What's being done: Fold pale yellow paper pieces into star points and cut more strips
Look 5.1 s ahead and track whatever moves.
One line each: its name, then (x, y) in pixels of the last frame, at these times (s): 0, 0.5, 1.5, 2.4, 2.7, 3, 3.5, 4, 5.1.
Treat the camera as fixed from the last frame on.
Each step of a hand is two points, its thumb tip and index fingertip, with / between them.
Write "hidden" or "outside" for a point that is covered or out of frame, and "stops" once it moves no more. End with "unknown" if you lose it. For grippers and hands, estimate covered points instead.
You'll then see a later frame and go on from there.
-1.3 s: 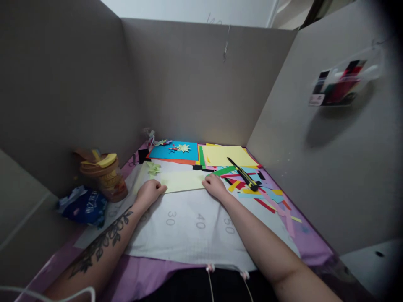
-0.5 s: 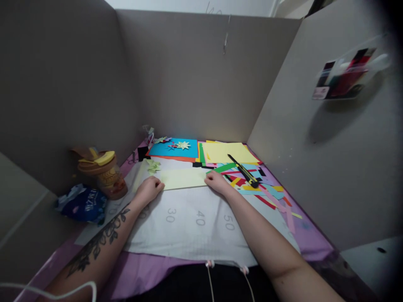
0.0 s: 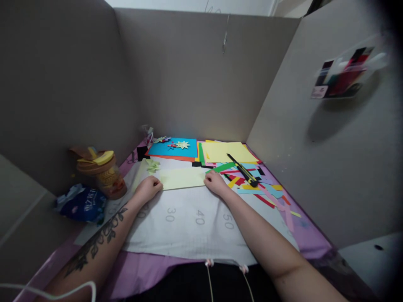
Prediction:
left hand: (161, 185)/(159, 188) (161, 185)/(159, 188) (165, 191)/(163, 191) (162, 186)/(156, 190) (161, 185)/(156, 190) (160, 186)/(157, 190) (159, 186)/(157, 190) (158, 186)/(159, 185) (197, 199)/(193, 183)
right hand: (207, 180)/(207, 183) (207, 180)/(206, 183) (204, 185)/(203, 184) (204, 180)/(205, 184) (204, 181)/(206, 184) (205, 181)/(206, 184) (204, 181)/(205, 184) (204, 181)/(205, 180) (191, 176)/(189, 177)

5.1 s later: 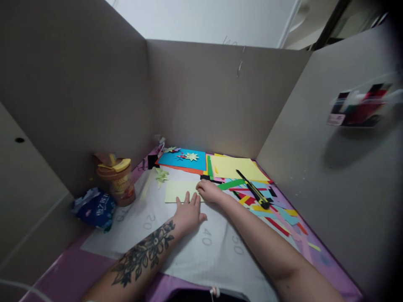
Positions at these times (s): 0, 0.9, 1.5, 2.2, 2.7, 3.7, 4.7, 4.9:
left hand: (205, 215)/(202, 196) (206, 215)/(201, 196) (206, 215)/(200, 196) (205, 214)/(200, 197) (204, 213)/(200, 197) (197, 215)/(193, 198) (191, 205)/(190, 187) (193, 207)/(189, 190)
right hand: (200, 189)/(197, 190) (194, 191)/(193, 191) (193, 191)/(193, 192) (203, 183)/(199, 184) (206, 210)/(200, 199) (212, 211)/(212, 203) (192, 195)/(189, 186) (191, 198)/(190, 186)

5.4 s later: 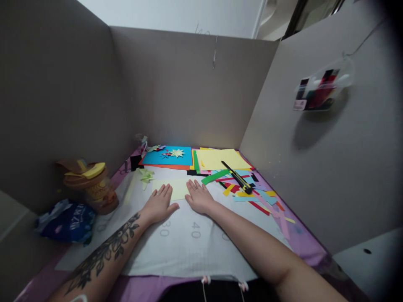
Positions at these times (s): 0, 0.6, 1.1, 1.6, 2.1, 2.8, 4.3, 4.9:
right hand: (186, 195)/(187, 182) (195, 193)/(197, 181) (199, 205)/(194, 199) (198, 204)/(192, 191) (198, 195)/(193, 191) (206, 188)/(203, 181) (193, 196)/(183, 189) (194, 198)/(184, 188)

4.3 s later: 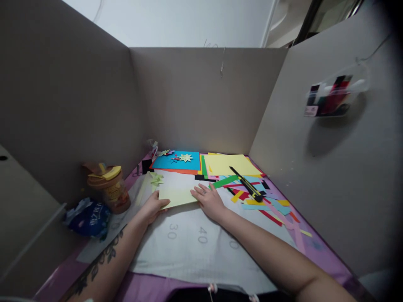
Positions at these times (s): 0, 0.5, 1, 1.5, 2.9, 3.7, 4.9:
left hand: (171, 198)/(167, 190) (170, 207)/(177, 198) (165, 199)/(168, 201) (166, 192)/(161, 196) (166, 196)/(161, 202) (168, 199)/(164, 200) (169, 193)/(163, 198)
right hand: (201, 201)/(191, 193) (201, 203)/(192, 192) (205, 195)/(200, 196) (204, 187)/(207, 191) (207, 190)/(209, 194) (203, 195)/(204, 188) (202, 187)/(205, 191)

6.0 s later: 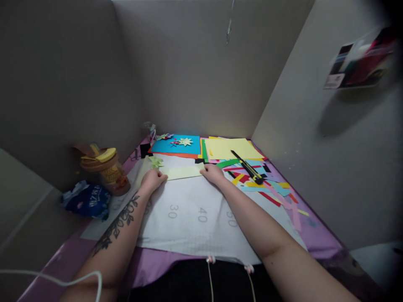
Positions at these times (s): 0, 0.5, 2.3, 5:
left hand: (166, 176)/(162, 181) (166, 177)/(162, 182) (171, 179)/(182, 178) unknown
right hand: (201, 171)/(205, 173) (204, 171)/(207, 174) (194, 177)/(187, 176) unknown

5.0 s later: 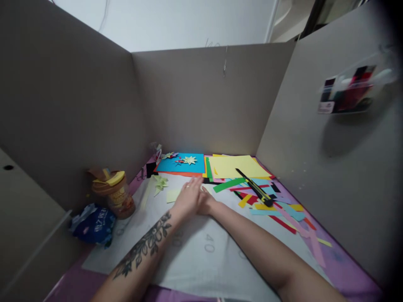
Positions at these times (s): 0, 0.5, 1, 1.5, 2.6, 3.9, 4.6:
pale yellow folded paper sheet: hidden (191, 192) (193, 192) (198, 190) (186, 193) (199, 200) (198, 197)

